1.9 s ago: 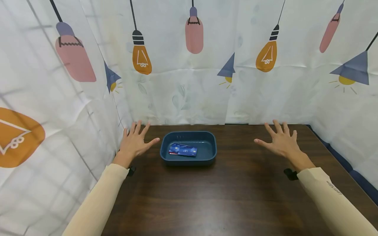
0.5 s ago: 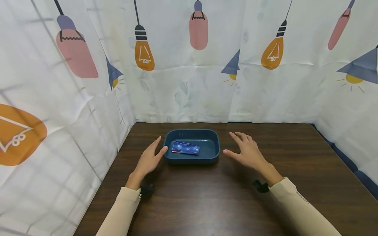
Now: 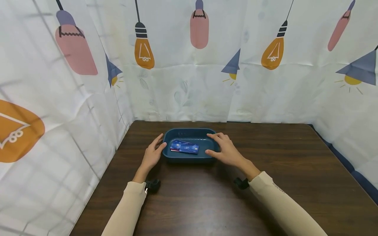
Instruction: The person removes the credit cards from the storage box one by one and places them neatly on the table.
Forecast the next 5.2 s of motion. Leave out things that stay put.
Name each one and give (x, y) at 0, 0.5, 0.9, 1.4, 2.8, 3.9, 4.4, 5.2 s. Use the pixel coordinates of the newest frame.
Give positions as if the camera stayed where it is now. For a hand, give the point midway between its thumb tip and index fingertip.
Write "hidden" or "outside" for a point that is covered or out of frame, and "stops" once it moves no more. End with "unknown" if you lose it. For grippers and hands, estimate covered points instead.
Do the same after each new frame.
blue credit card: (189, 149) (189, 149) (189, 149) (189, 149) (188, 148) (187, 146) (187, 142) (186, 138)
right hand: (201, 144) (190, 143) (185, 141) (184, 144) (186, 149) (184, 147) (184, 142) (183, 137)

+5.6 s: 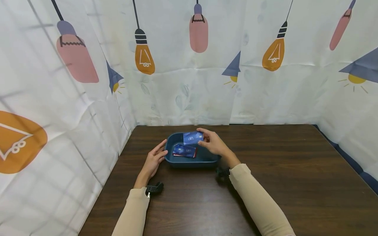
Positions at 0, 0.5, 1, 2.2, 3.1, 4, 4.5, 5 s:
blue credit card: (193, 138) (202, 135) (214, 131) (235, 134) (237, 139) (236, 138) (234, 136) (232, 135)
right hand: (191, 136) (202, 133) (214, 130) (236, 133) (237, 138) (236, 137) (234, 134) (233, 133)

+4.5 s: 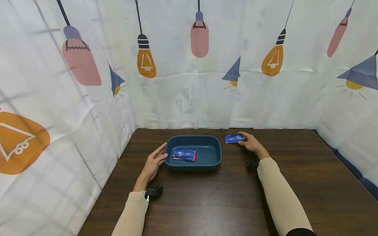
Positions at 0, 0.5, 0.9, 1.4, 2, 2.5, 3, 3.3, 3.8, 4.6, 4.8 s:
right hand: (234, 138) (232, 137) (232, 137) (232, 137) (231, 137) (231, 137) (233, 135) (235, 134) (232, 133) (203, 139) (197, 141)

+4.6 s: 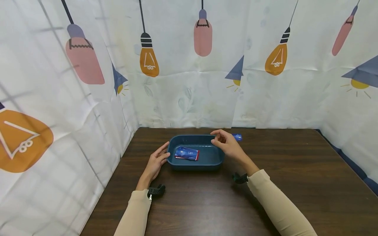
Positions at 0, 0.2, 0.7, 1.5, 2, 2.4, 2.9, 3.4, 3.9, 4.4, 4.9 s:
right hand: (206, 138) (200, 140) (189, 144) (184, 145) (185, 150) (185, 153) (187, 155) (187, 157) (187, 155) (188, 150) (189, 146)

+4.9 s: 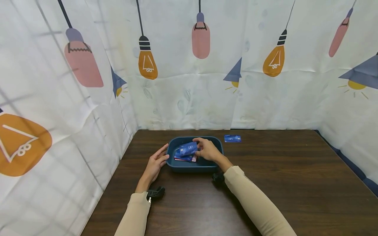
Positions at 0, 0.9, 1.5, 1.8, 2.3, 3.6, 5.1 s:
blue credit card: (188, 149) (189, 141) (206, 138) (208, 139) (217, 138) (233, 138) (249, 141)
right hand: (188, 148) (190, 140) (206, 136) (209, 137) (219, 137) (236, 137) (251, 141)

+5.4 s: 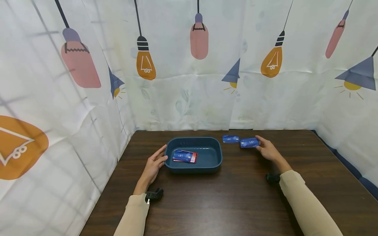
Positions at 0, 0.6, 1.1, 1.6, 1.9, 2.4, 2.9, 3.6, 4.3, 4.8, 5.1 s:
right hand: (252, 141) (253, 141) (253, 140) (252, 139) (251, 139) (251, 140) (251, 139) (250, 139) (250, 136) (230, 132) (218, 134)

